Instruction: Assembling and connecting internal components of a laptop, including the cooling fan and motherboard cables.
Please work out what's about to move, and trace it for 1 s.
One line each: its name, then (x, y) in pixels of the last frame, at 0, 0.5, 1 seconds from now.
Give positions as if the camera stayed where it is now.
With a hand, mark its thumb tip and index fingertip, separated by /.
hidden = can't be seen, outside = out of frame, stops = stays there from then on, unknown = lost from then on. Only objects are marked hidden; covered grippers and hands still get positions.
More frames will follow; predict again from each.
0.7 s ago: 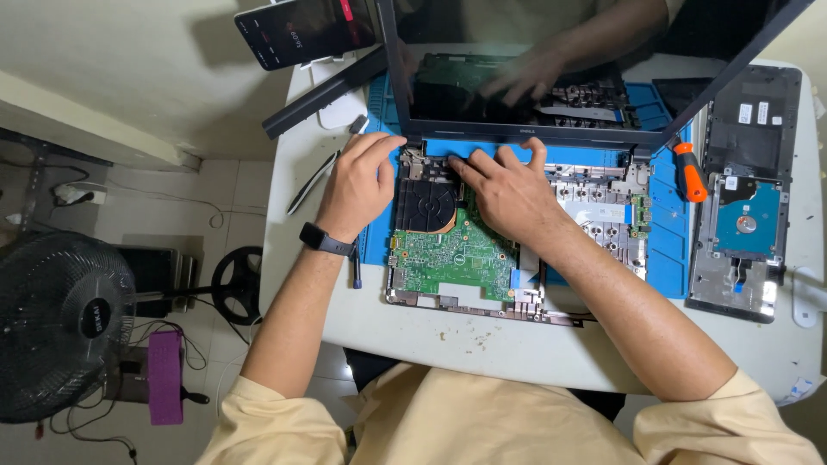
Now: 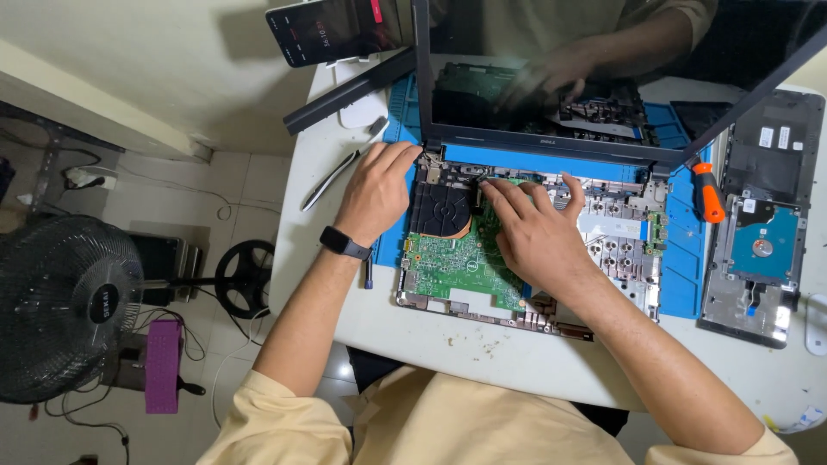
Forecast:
left hand: (394, 165)/(418, 151) (410, 174)/(433, 160) (443, 197)/(470, 195)
right hand: (508, 230)/(489, 183) (514, 232)/(496, 198) (511, 230)/(485, 204)

